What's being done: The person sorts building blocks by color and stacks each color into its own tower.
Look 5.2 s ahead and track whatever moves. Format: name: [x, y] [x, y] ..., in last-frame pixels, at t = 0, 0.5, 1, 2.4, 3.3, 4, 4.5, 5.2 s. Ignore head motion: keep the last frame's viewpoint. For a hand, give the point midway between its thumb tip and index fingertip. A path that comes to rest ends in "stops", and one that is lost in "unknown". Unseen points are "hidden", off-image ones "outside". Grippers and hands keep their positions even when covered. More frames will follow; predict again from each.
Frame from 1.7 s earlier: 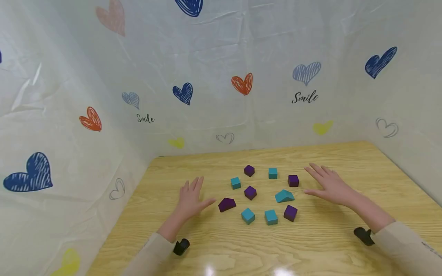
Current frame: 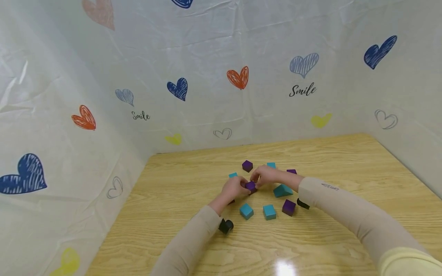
purple cube block: [289, 207] [289, 207] [289, 207] [289, 207] [289, 207] [286, 206] [284, 198] [269, 183]
right hand: [252, 185] [257, 186] [258, 186] [261, 169] [289, 212] [288, 209] [286, 202] [269, 185]

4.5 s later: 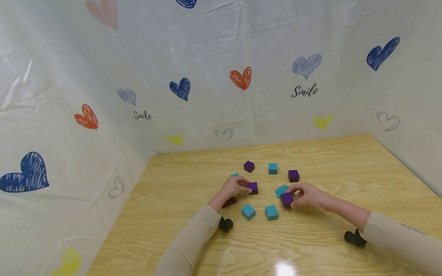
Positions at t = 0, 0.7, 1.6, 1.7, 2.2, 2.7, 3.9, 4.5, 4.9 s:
purple cube block: [287, 199] [271, 184] [263, 187] stops
right hand: [289, 203] [271, 185] [263, 188] [263, 189] [262, 189] [262, 189] [292, 172] [295, 177] [294, 177]

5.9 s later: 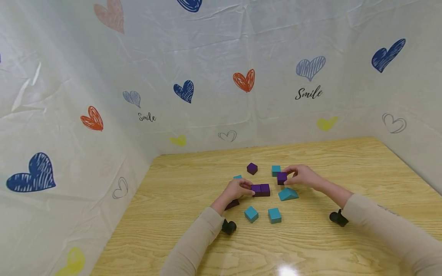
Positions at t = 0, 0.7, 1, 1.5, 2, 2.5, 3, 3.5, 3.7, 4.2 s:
purple cube block: [282, 178] [267, 183] stops
left hand: [253, 190] [253, 191] [253, 191] [253, 190] [253, 190] [253, 190] [253, 190] [253, 187] [249, 180] [246, 165]
right hand: [282, 179] [268, 185] stops

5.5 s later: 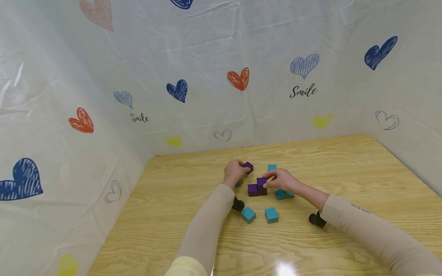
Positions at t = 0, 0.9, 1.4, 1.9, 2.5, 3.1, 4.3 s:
purple cube block: [248, 167] [250, 169] [249, 178] [251, 183] stops
left hand: [246, 168] [248, 169] [247, 179] [249, 184] stops

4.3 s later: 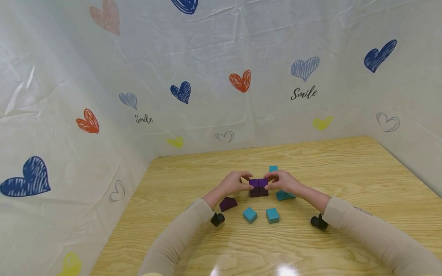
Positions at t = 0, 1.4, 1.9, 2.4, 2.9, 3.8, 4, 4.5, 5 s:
purple triangular block: [228, 203] [229, 202] [231, 197] [232, 189] [241, 178] [257, 178] stops
left hand: [252, 184] [225, 206] [226, 200] [228, 192] [238, 180] [255, 179] stops

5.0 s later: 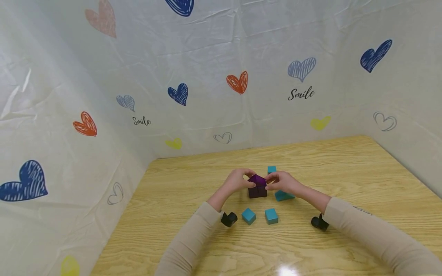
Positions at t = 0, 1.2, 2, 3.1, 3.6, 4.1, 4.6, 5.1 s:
teal cube block: [271, 216] [271, 216] [271, 216] [267, 209] [262, 206] stops
left hand: [255, 181] [246, 183] [265, 211] [264, 212] [258, 207] [257, 207] [258, 207] [255, 206]
right hand: [264, 185] [272, 183] [273, 212] [269, 210] [264, 206] stops

